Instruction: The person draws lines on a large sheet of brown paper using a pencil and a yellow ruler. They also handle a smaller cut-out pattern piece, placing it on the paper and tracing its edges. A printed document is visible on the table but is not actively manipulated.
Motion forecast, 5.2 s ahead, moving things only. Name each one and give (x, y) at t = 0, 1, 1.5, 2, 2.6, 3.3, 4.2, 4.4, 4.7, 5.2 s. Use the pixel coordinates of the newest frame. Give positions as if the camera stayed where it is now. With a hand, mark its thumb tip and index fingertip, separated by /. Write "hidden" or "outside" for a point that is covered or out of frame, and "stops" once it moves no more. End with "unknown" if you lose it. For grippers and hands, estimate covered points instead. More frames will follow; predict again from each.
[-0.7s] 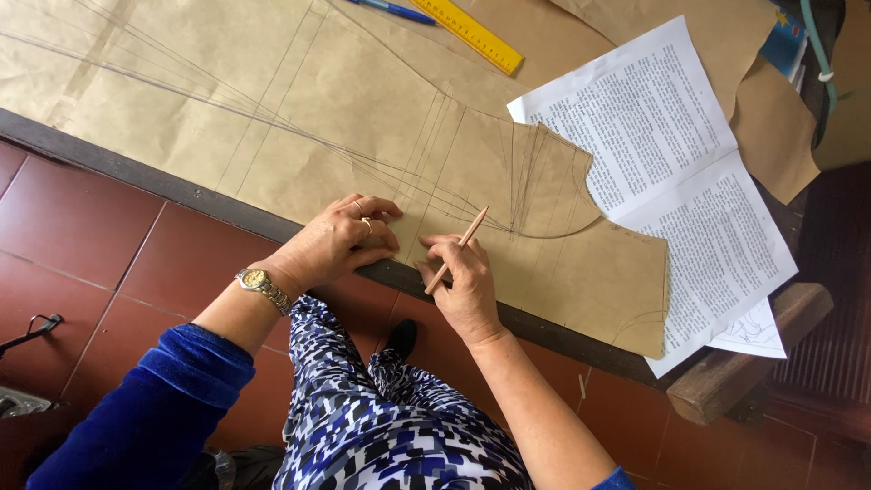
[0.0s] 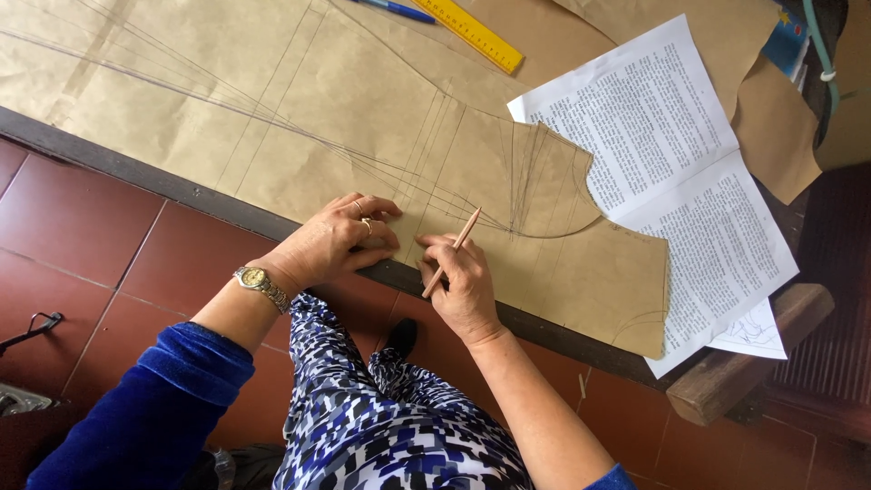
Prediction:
wooden pencil: (453, 250) (451, 250) (451, 246) (452, 248) (452, 248) (452, 249) (432, 188) (430, 193) (426, 200) (420, 193)
left hand: (395, 254)/(392, 246) (386, 263)/(391, 239) (395, 256)/(401, 239) (392, 255)/(399, 233) (396, 256)/(402, 240) (402, 260)/(423, 209) (400, 259)/(407, 164) (396, 262)/(409, 176) (317, 231)/(333, 183) (119, 157)/(136, 128)
right hand: (416, 261)/(427, 264) (414, 262)/(426, 259) (416, 262)/(425, 258) (415, 261)/(426, 259) (415, 261)/(425, 259) (414, 262)/(424, 260) (411, 210)/(411, 165) (409, 210)/(407, 170) (392, 206)/(405, 173) (387, 199)/(401, 165)

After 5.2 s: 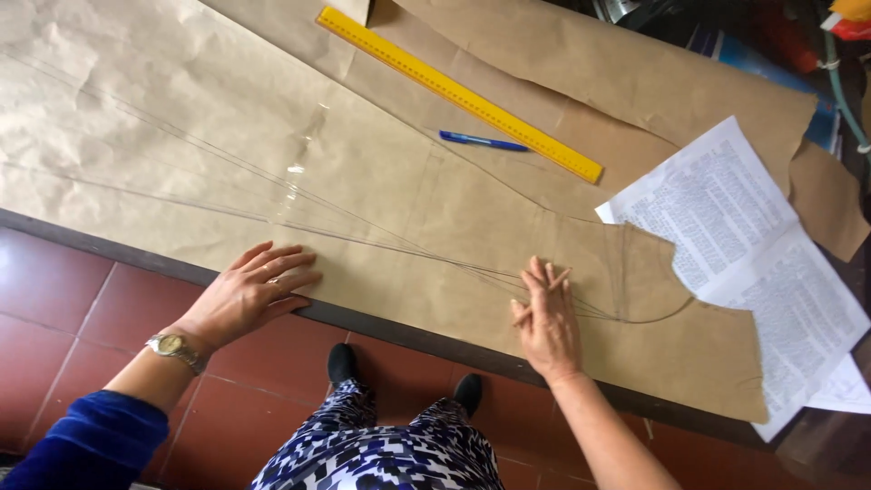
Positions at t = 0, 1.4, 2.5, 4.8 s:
left hand: (308, 299)/(321, 274) (207, 272)/(222, 265) (483, 287)/(485, 238) (130, 151)/(102, 103)

